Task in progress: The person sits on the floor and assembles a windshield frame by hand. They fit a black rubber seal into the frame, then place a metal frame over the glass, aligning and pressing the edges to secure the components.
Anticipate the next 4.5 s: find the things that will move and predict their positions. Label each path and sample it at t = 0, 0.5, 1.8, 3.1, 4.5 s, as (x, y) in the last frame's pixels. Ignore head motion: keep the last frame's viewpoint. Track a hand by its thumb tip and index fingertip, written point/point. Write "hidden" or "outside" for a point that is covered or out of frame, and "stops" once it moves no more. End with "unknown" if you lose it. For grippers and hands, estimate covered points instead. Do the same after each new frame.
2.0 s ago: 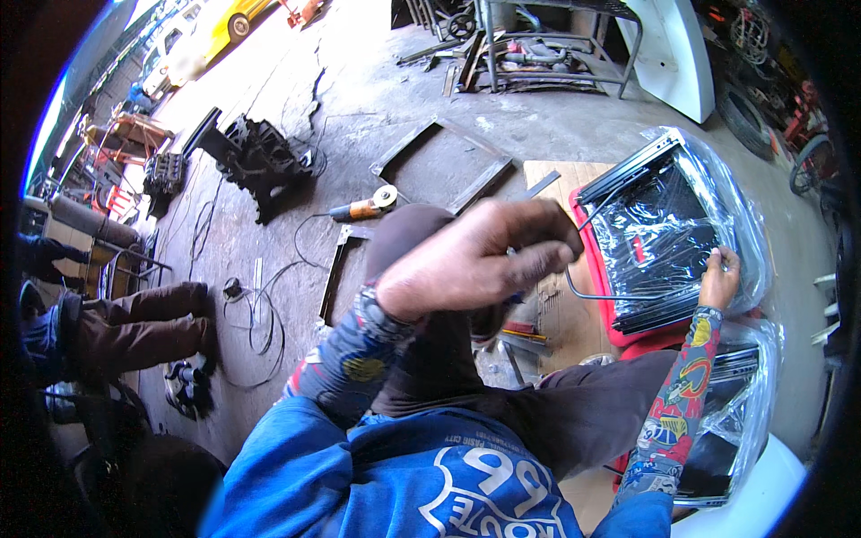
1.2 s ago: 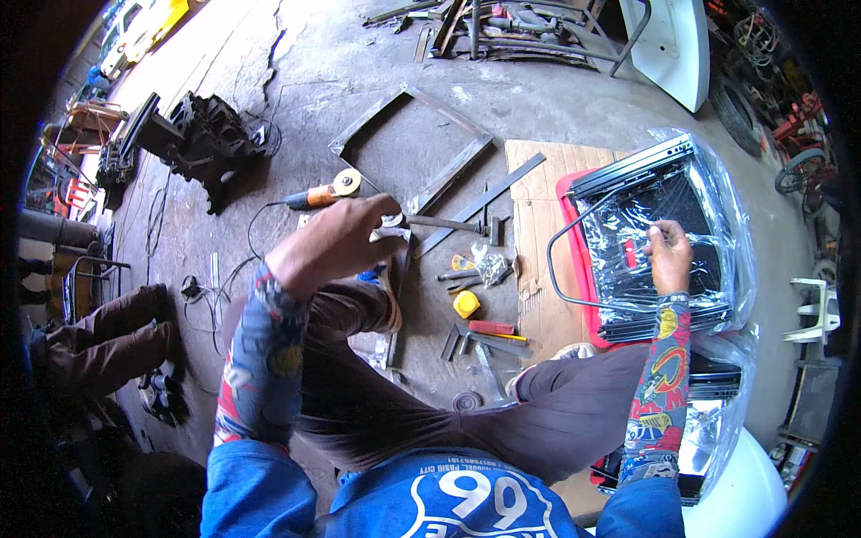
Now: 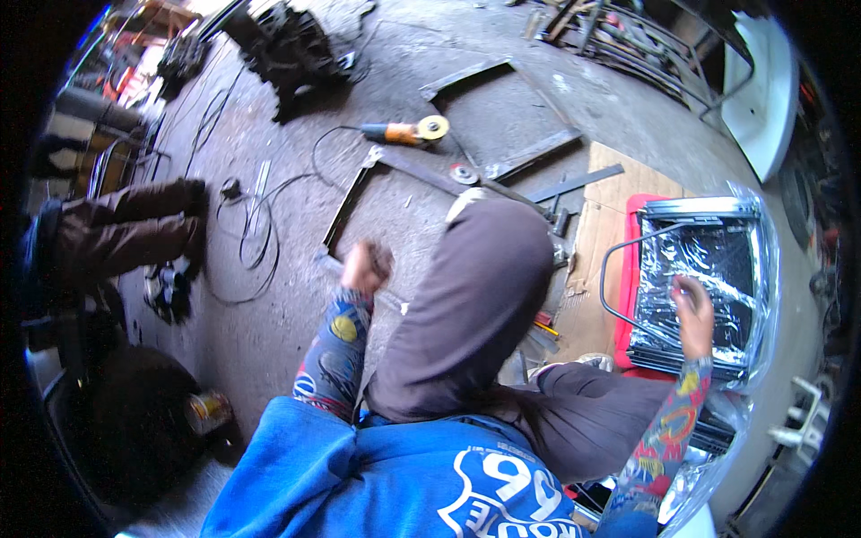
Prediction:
rectangular welded steel frame: (391, 229) (402, 229) (353, 238) (683, 175) (693, 292)
left hand: (373, 241)/(374, 246) (436, 286)/(422, 281) (330, 269)/(319, 263) outside (692, 188)/(674, 190)
right hand: (680, 295)/(681, 276) (681, 365)/(680, 356) (632, 325)/(636, 316) (754, 278)/(720, 258) (726, 397)/(704, 376)

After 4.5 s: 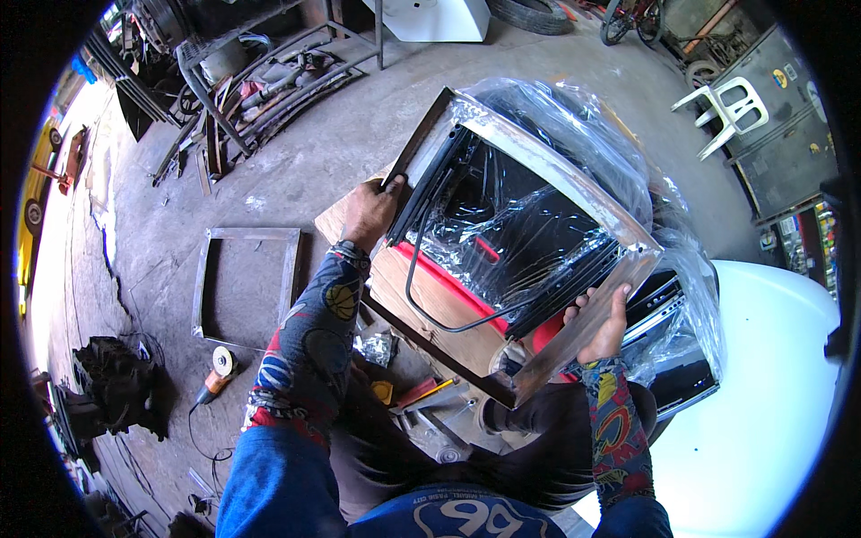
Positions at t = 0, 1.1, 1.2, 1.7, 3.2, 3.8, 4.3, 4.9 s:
left hand: (398, 178)/(391, 196) (423, 178)/(408, 206) (424, 178)/(409, 206) (422, 176)/(407, 205) (455, 125)/(439, 117) (452, 126)/(440, 121) (454, 110)/(442, 113) (456, 111)/(445, 108)
right hand: (633, 287)/(593, 291) (628, 288)/(598, 298) (629, 287)/(598, 298) (627, 282)/(597, 292) (614, 276)/(585, 284) (606, 276)/(576, 286) (593, 279)/(567, 284) (588, 276)/(571, 279)

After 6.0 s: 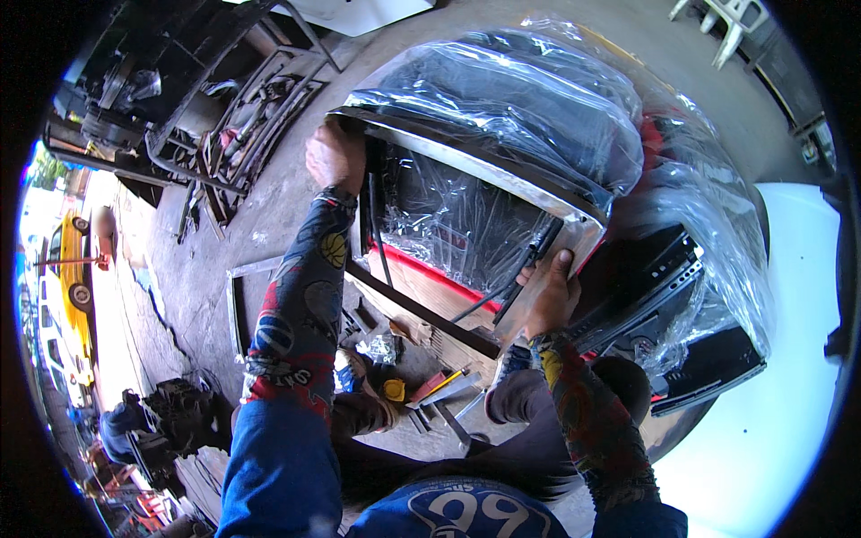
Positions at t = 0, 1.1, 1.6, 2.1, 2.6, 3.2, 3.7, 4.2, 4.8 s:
left hand: (355, 121)/(343, 125) (540, 312)/(521, 276) (537, 310)/(525, 272) (538, 315)/(532, 290) (534, 310)/(523, 271) (534, 309)/(512, 270) (529, 309)/(509, 268) stops
right hand: (568, 249)/(545, 257) (573, 237)/(551, 247) (617, 215)/(613, 205) (586, 214)/(585, 190) (585, 215)/(585, 197) (582, 210)/(582, 198) (598, 212)/(599, 195) (601, 199)/(589, 194) (600, 213)/(596, 202)

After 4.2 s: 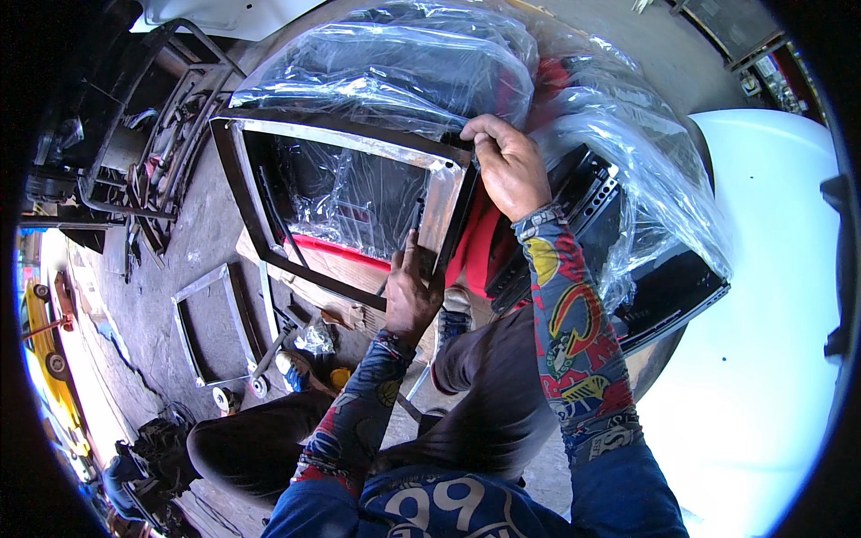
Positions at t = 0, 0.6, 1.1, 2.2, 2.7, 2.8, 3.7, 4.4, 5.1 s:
rectangular welded steel frame: (343, 204) (346, 202) (341, 206) (342, 200) (338, 198) (336, 195) (374, 188) (376, 190) (350, 191)
left hand: (436, 271)/(414, 232) (436, 272)/(411, 236) (434, 272)/(414, 234) (442, 270)/(415, 231) (449, 266)/(417, 230) (451, 267)/(416, 230) (317, 340)/(300, 326) (326, 346)/(329, 339) (335, 341)/(332, 343)
right hand: (481, 134)/(468, 133) (480, 148)/(473, 138) (467, 163)/(457, 145) (488, 172)/(448, 133) (469, 158)/(465, 131) (479, 147)/(470, 127) (523, 134)/(526, 115) (525, 131)/(522, 112) (496, 153)/(491, 131)

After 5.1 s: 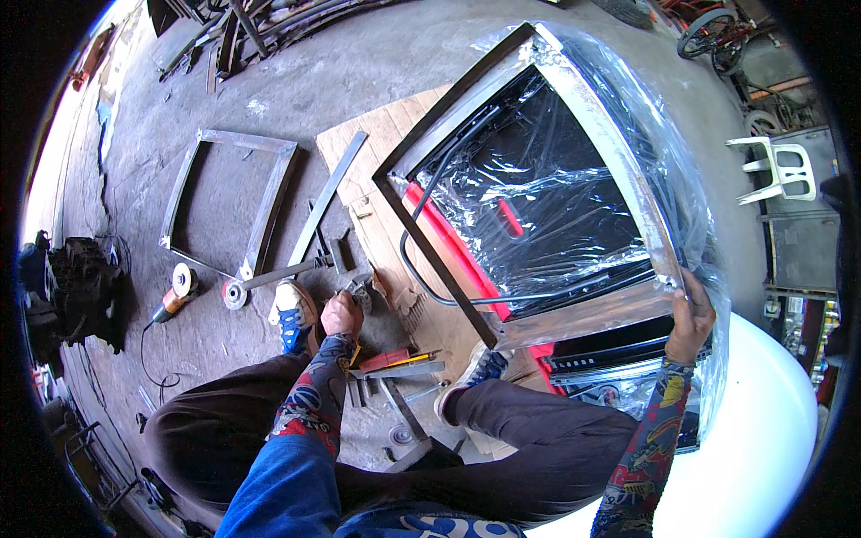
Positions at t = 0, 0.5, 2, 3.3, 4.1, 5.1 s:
rectangular welded steel frame: (531, 202) (533, 201) (571, 211) (571, 212) (563, 209) (562, 205)
left hand: (355, 304)/(349, 302) (370, 240)/(361, 238) (521, 43)/(511, 41) (522, 49)/(516, 39) (525, 55)/(494, 43) (524, 55)/(491, 52)

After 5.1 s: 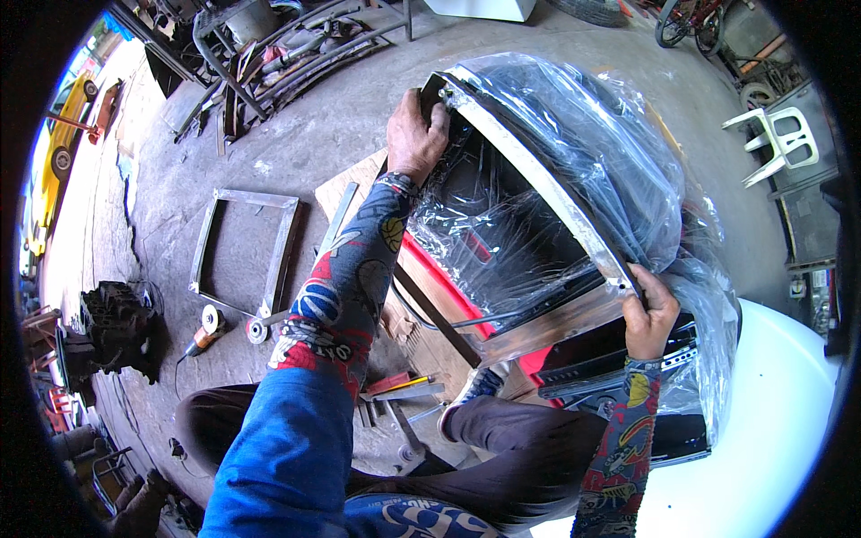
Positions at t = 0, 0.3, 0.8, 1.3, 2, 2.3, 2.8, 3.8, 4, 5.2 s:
rectangular welded steel frame: (500, 229) (501, 228) (500, 228) (499, 229) (504, 235) (502, 232) (514, 239) (513, 243) (511, 244) (506, 241)
left hand: (449, 99)/(425, 102) (450, 98)/(425, 102) (448, 96)/(426, 106) (447, 93)/(424, 106) (436, 112)/(415, 104) (555, 275)/(559, 278) (611, 321)/(603, 287) (600, 298)/(605, 287) stops
right hand: (632, 295)/(632, 269) (633, 295)/(632, 269) (635, 296)/(634, 270) (633, 295)/(632, 270) (633, 298)/(632, 272) (627, 292)/(628, 270) (630, 289)/(628, 275) (650, 277)/(631, 268) (646, 278)/(632, 271) (633, 248)/(618, 275)

